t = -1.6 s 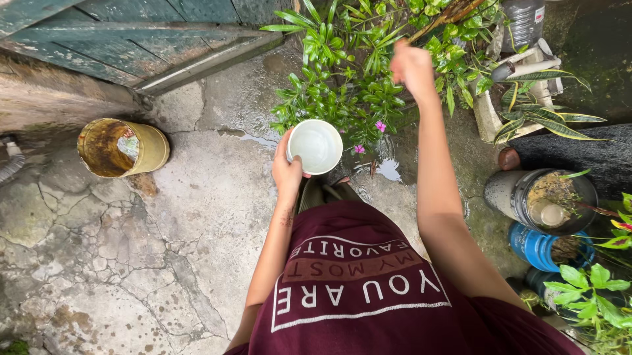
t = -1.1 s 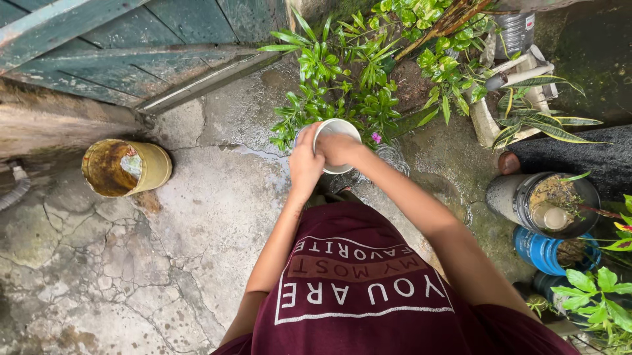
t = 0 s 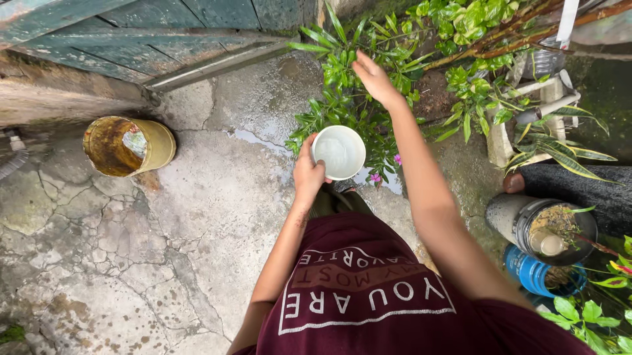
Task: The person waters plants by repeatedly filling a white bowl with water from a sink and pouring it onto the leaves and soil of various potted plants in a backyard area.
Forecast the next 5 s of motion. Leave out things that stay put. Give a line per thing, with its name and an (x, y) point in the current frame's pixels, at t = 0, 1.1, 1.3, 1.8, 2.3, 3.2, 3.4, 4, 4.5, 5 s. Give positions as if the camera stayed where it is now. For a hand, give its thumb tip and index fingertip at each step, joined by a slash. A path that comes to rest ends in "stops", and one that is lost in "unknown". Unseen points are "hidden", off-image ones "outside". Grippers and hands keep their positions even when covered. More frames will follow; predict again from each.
white plastic tub with blue label: (338, 153) (394, 214) (404, 239) (404, 300) (433, 316) (479, 334) (493, 351) outside (588, 343) (617, 339)
left hand: (318, 163)/(314, 134) (379, 213)/(387, 184) (391, 234)/(402, 213) (391, 295)/(413, 278) (426, 305)/(453, 300) (478, 322)/(502, 321) (489, 340)/(514, 338) (519, 352)/(541, 343) (577, 331)/(600, 320) (608, 330)/(629, 318)
right hand: (355, 66)/(357, 51) (413, 212)/(415, 201) (423, 242)/(426, 230) (422, 303)/(424, 293) (445, 324)/(449, 315) (486, 344)/(486, 336) outside/(500, 351) outside outside outside

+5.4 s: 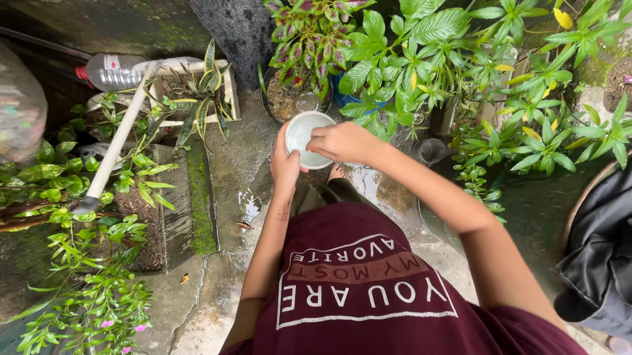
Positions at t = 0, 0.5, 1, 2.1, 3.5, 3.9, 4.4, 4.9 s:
white plastic tub with blue label: (310, 139) (327, 121) (305, 108) (289, 110) (304, 101) (317, 106) (297, 111) (299, 106)
left hand: (294, 154)/(288, 121) (305, 129)/(307, 97) (283, 120)/(282, 87) (271, 125)/(261, 94) (284, 116)/(278, 86) (302, 114)/(300, 84) (278, 125)/(269, 95) (284, 125)/(270, 96)
right hand: (318, 153)/(314, 149) (323, 142)/(324, 137) (333, 22)/(324, 24) outside (333, 6)/(324, 6) (311, 121)/(311, 117) (304, 17)/(319, 36) (311, 85)/(313, 69)

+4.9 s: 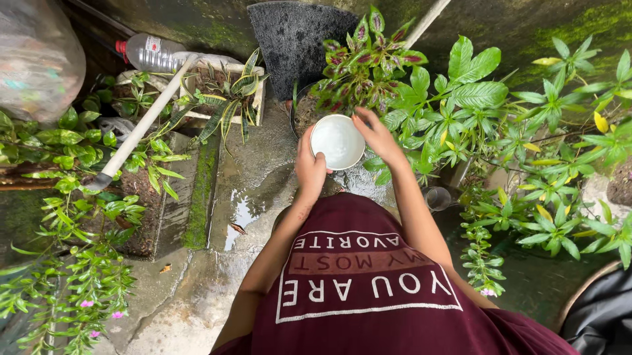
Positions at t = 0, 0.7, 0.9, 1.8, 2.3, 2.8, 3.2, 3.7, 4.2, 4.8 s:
white plastic tub with blue label: (338, 142) (349, 141) (352, 141) (348, 145) (353, 145) (365, 136) (379, 139) (391, 141) stops
left hand: (319, 156)/(313, 126) (328, 149)/(330, 121) (330, 148)/(333, 120) (329, 151)/(325, 119) (334, 150)/(328, 118) (325, 99)/(320, 78) (313, 74)/(325, 63) (321, 72)/(325, 69) (340, 85)/(331, 77) (329, 80)/(330, 79)
right hand: (352, 124)/(356, 108) (366, 155)/(373, 122) (368, 155)/(374, 122) (364, 159)/(370, 127) (368, 159)/(375, 127) (380, 153)/(388, 126) (389, 158)/(400, 131) (399, 159)/(411, 136) (404, 161)/(416, 137) (403, 164)/(416, 139)

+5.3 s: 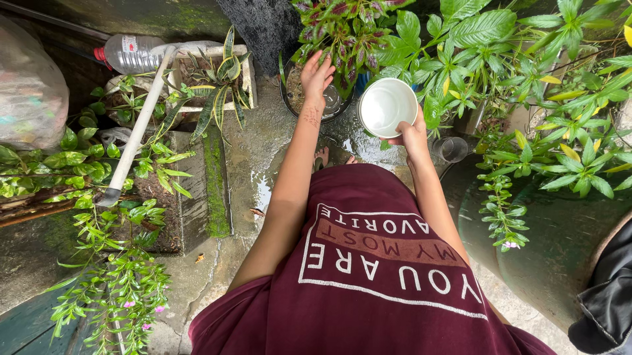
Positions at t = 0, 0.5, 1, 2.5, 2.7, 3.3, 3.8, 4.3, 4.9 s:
white plastic tub with blue label: (387, 108) (387, 111) (382, 110) (366, 100) (356, 94) (344, 43) (329, 25) (290, 76) (347, 122)
left hand: (328, 57)/(320, 51) (314, 59)/(315, 57) (317, 61)/(318, 60) (352, 110)/(334, 82) (337, 115)/(326, 74) (324, 89)/(333, 43) (309, 63)/(306, 14) (271, 98)/(255, 55) (324, 126)/(332, 97)
right hand: (400, 128)/(409, 96) (399, 130)/(407, 98) (397, 130)/(404, 98) (385, 122)/(393, 81) (371, 109)/(383, 74) (364, 76)/(356, 86) (339, 53)/(342, 68) (354, 70)/(342, 72) (338, 126)/(348, 126)

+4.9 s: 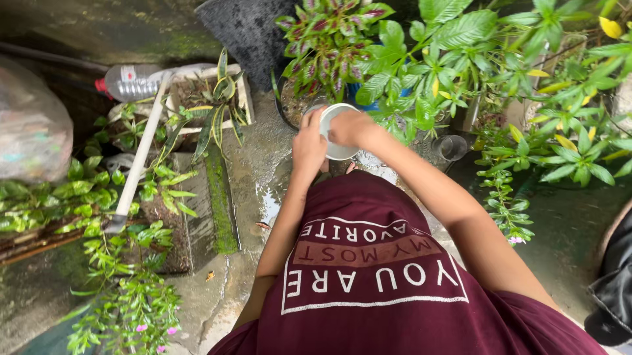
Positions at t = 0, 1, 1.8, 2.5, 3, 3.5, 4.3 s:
white plastic tub with blue label: (339, 131) (365, 132) (357, 143) (385, 146) (405, 147) (408, 139) (409, 108)
left hand: (317, 136)/(323, 108) (349, 129)/(353, 105) (338, 142)/(348, 116) (373, 148)/(387, 120) (388, 155)/(387, 125) (390, 145)/(390, 117) (388, 121)/(384, 84)
right hand: (331, 136)/(342, 134) (358, 138)/(351, 139) (422, 78)/(419, 89) (361, 144)/(366, 133) (457, 72)/(466, 90) (417, 139)/(405, 139) (464, 48)/(472, 67)

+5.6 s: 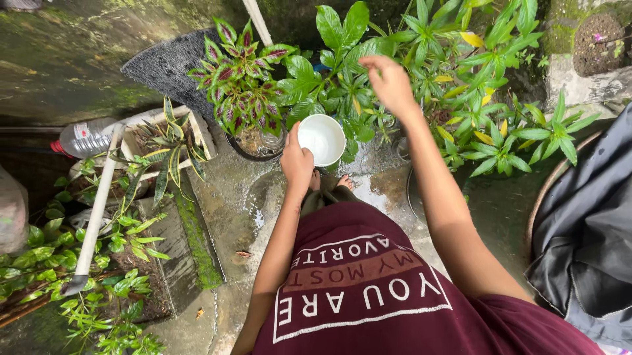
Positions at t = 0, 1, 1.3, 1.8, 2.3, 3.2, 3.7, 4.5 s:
white plastic tub with blue label: (320, 140) (326, 72) (319, 76) (303, 108) (301, 139) (315, 90) (324, 74) (297, 144)
left hand: (302, 150)/(296, 121) (323, 108)/(331, 87) (321, 113)/(330, 95) (285, 131)/(270, 97) (285, 158)/(273, 126) (299, 125)/(302, 103) (319, 111)/(325, 101) (284, 162)/(270, 133)
right hand: (370, 72)/(363, 62) (349, 96)/(333, 97) (330, 100)/(320, 102) (344, 100)/(347, 103) unknown

